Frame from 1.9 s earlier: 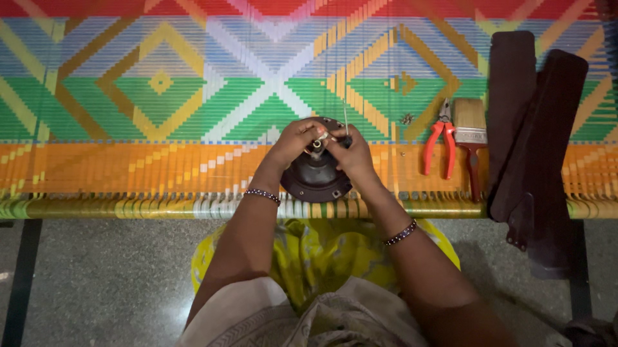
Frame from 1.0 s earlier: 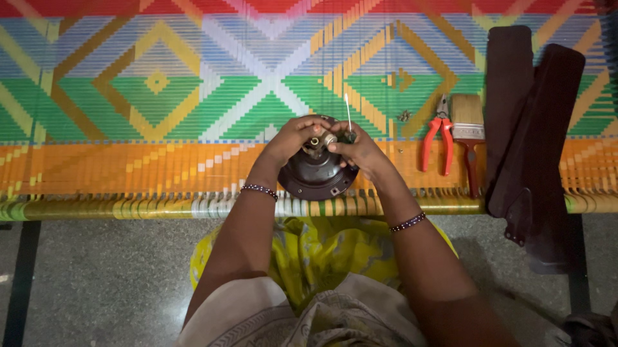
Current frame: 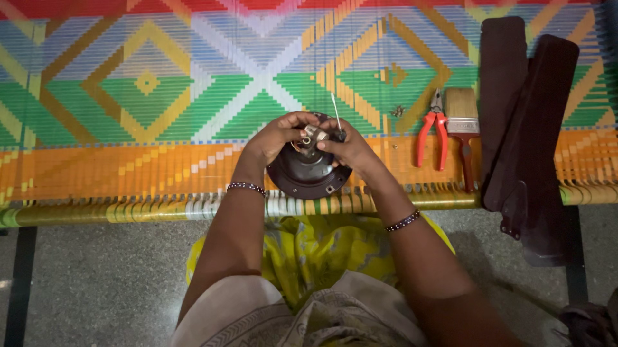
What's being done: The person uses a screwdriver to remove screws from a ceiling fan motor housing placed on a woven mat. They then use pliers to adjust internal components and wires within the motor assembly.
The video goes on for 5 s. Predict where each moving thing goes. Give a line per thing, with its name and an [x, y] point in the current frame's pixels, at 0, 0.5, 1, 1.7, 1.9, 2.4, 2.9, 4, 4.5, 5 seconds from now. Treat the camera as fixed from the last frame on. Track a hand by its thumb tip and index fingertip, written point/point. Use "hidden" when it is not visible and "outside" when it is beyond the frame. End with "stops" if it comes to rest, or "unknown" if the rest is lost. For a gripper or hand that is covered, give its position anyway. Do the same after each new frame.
dark round fan motor housing: [309, 163] [308, 164] [309, 164] [310, 164] [311, 164] [308, 158] [309, 156] [302, 152] stops
silver cylindrical capacitor: [316, 133] [317, 135] [319, 135] [321, 135] [321, 135] [302, 134] [304, 155] [313, 154] stops
left hand: [309, 133]/[317, 119] [313, 130]/[319, 122] [313, 129]/[319, 126] [311, 124]/[318, 117] [314, 124]/[317, 125] [297, 130]/[293, 133] [294, 155]/[289, 147] [309, 171]/[296, 144] [313, 168]/[307, 147] [313, 170]/[305, 148]
right hand: [317, 144]/[323, 128] [318, 146]/[320, 129] [318, 148]/[321, 130] [318, 144]/[321, 129] [319, 143]/[322, 127] [323, 135]/[323, 128] [325, 137]/[322, 127] [323, 151]/[329, 124] [321, 156]/[323, 130] [321, 156]/[321, 134]

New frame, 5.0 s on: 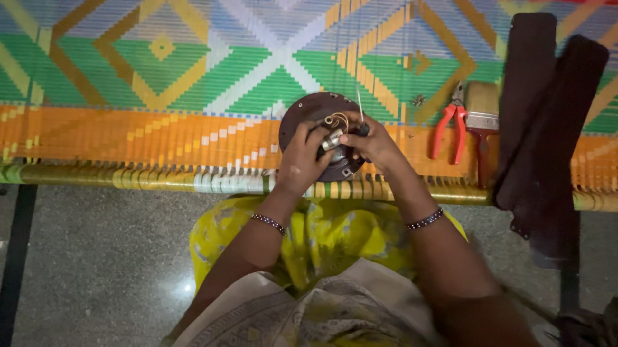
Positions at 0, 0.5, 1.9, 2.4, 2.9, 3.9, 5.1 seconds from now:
left hand: [331, 154]/[325, 130] [333, 152]/[329, 132] [332, 154]/[329, 138] [323, 148]/[310, 136] [335, 146]/[322, 141] [332, 145]/[322, 138] [332, 138]/[329, 139]

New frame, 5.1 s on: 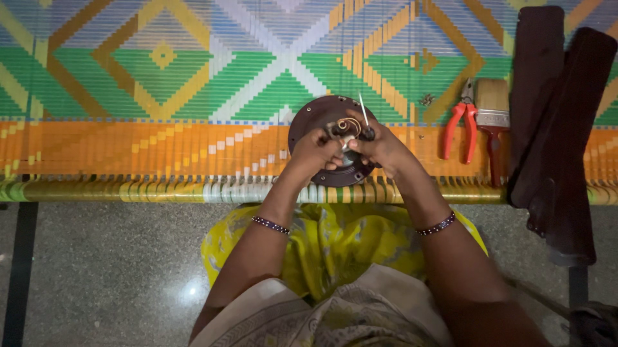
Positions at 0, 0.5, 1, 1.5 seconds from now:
black-handled screwdriver: [366, 121] [389, 116] [378, 123] [376, 124]
silver cylindrical capacitor: [346, 144] [333, 132] [334, 145] [338, 155]
left hand: [340, 139]/[335, 141] [335, 144]/[332, 136] [316, 142]/[313, 118] [323, 135]/[311, 116]
right hand: [351, 143]/[353, 114] [370, 133]/[371, 114] [361, 143]/[359, 123] [363, 144]/[360, 130]

